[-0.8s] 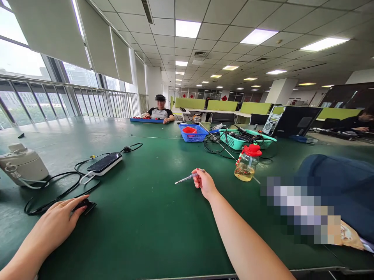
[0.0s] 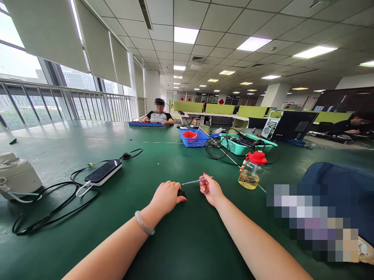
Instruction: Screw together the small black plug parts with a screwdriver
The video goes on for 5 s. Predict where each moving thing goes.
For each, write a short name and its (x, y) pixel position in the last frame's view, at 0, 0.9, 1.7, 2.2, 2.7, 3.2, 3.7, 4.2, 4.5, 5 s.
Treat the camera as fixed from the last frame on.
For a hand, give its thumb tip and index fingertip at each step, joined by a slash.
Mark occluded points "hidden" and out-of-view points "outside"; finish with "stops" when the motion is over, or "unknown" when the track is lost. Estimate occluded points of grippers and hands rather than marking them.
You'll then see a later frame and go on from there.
clear-handled screwdriver: (197, 181) (193, 192) (183, 218) (197, 191) (198, 187) (199, 185) (194, 197) (193, 203) (193, 201) (193, 195)
right hand: (203, 172)/(202, 178) (191, 188)/(192, 196) (179, 223)/(183, 221) (193, 183)/(195, 194) (197, 177)/(200, 186) (202, 177)/(202, 183) (194, 199)/(192, 201) (192, 205)/(188, 206) (193, 203)/(189, 205) (193, 198)/(189, 199)

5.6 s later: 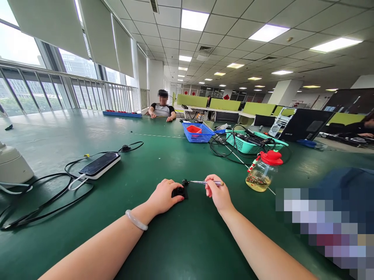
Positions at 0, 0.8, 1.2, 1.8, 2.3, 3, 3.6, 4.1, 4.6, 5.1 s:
clear-handled screwdriver: (206, 183) (200, 196) (202, 195) (196, 204) (205, 191) (204, 180) (205, 184) (205, 185) (209, 182) (209, 181)
black plug housing: (179, 193) (180, 193) (181, 195) (182, 195) (182, 195) (181, 192) (181, 194) (181, 193) (185, 192) (158, 202)
left hand: (183, 198)/(184, 189) (183, 202)/(185, 184) (182, 201)/(185, 184) (184, 203)/(186, 186) (184, 203)/(187, 189) (171, 187)/(177, 180) (185, 197)/(186, 190) (187, 199)/(186, 180) (188, 196)/(189, 188) (157, 207)/(161, 199)
right hand: (206, 181)/(206, 184) (197, 194)/(196, 200) (200, 191)/(200, 198) (195, 204)/(193, 208) (205, 187)/(203, 193) (205, 179)/(203, 182) (206, 179)/(205, 184) (207, 178)/(206, 184) (217, 172)/(215, 179) (217, 173)/(216, 180)

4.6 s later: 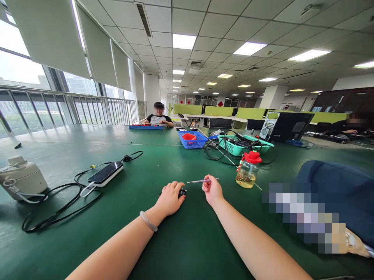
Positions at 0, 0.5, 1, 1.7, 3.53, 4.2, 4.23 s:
black plug housing: (182, 192) (158, 202) (95, 195) (67, 223) (79, 211) hidden hidden
left hand: (184, 195)/(185, 188) (158, 205)/(161, 199) (99, 198)/(98, 191) (69, 219)/(76, 206) (90, 206)/(86, 202) (89, 216)/(94, 207) (88, 216)/(94, 207)

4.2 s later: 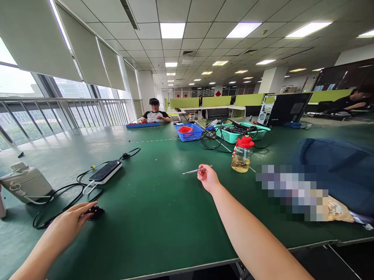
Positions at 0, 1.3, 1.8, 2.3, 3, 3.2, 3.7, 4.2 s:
clear-handled screwdriver: (198, 170) (196, 171) (197, 171) (196, 172) (197, 174) (196, 174) (190, 180) (185, 192)
black plug housing: (96, 212) (96, 212) (92, 214) (94, 216) (175, 177) (177, 180) stops
right hand: (201, 164)/(201, 168) (200, 165)/(200, 168) (200, 165)/(201, 169) (200, 165)/(200, 169) (197, 162)/(199, 170) (195, 163)/(198, 171) (186, 180)/(187, 184) (181, 191)/(182, 195)

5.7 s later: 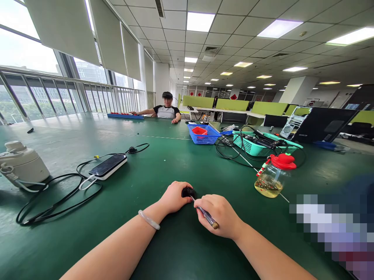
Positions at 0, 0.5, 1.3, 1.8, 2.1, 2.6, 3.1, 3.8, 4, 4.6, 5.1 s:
clear-handled screwdriver: (205, 212) (207, 211) (211, 195) (209, 198) (209, 192) (210, 187) (209, 186) (210, 189) (209, 189) (208, 195) (209, 189)
right hand: (200, 209)/(195, 209) (203, 208)/(198, 210) (205, 194)/(206, 197) (202, 200)/(202, 200) (205, 192)/(204, 194) (212, 184)/(213, 184) (213, 184)/(213, 178) (216, 182)/(217, 182) (215, 183)/(216, 183) (208, 198)/(208, 197) (211, 192)/(207, 192)

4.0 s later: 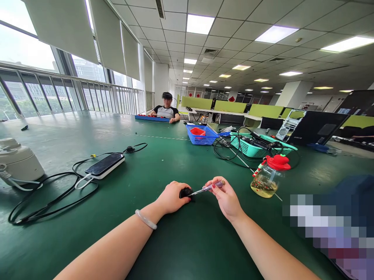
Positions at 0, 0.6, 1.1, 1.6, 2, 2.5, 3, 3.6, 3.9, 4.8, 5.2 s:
clear-handled screwdriver: (206, 189) (205, 195) (206, 189) (207, 189) (206, 189) (207, 187) (210, 191) (200, 201) (200, 201) (206, 192) (212, 182)
small black plug insert with metal contacts: hidden (188, 187) (192, 186) (198, 180) stops
left hand: (189, 200)/(191, 191) (189, 199)/(189, 189) (189, 200)/(190, 186) (188, 202)/(192, 191) (189, 202)/(192, 191) (189, 202)/(192, 191) (186, 203)/(192, 188) (190, 205)/(193, 191) (191, 205)/(195, 192) (189, 202)/(193, 190) (182, 186)/(187, 176)
right hand: (212, 183)/(213, 183) (205, 197)/(205, 197) (208, 192)/(204, 191) (208, 187)/(209, 185) (208, 184)/(209, 185) (209, 183)/(209, 184) (212, 186)/(211, 184) (201, 202)/(197, 200) (198, 201)/(196, 201) (206, 191)/(203, 192) (214, 184)/(211, 182)

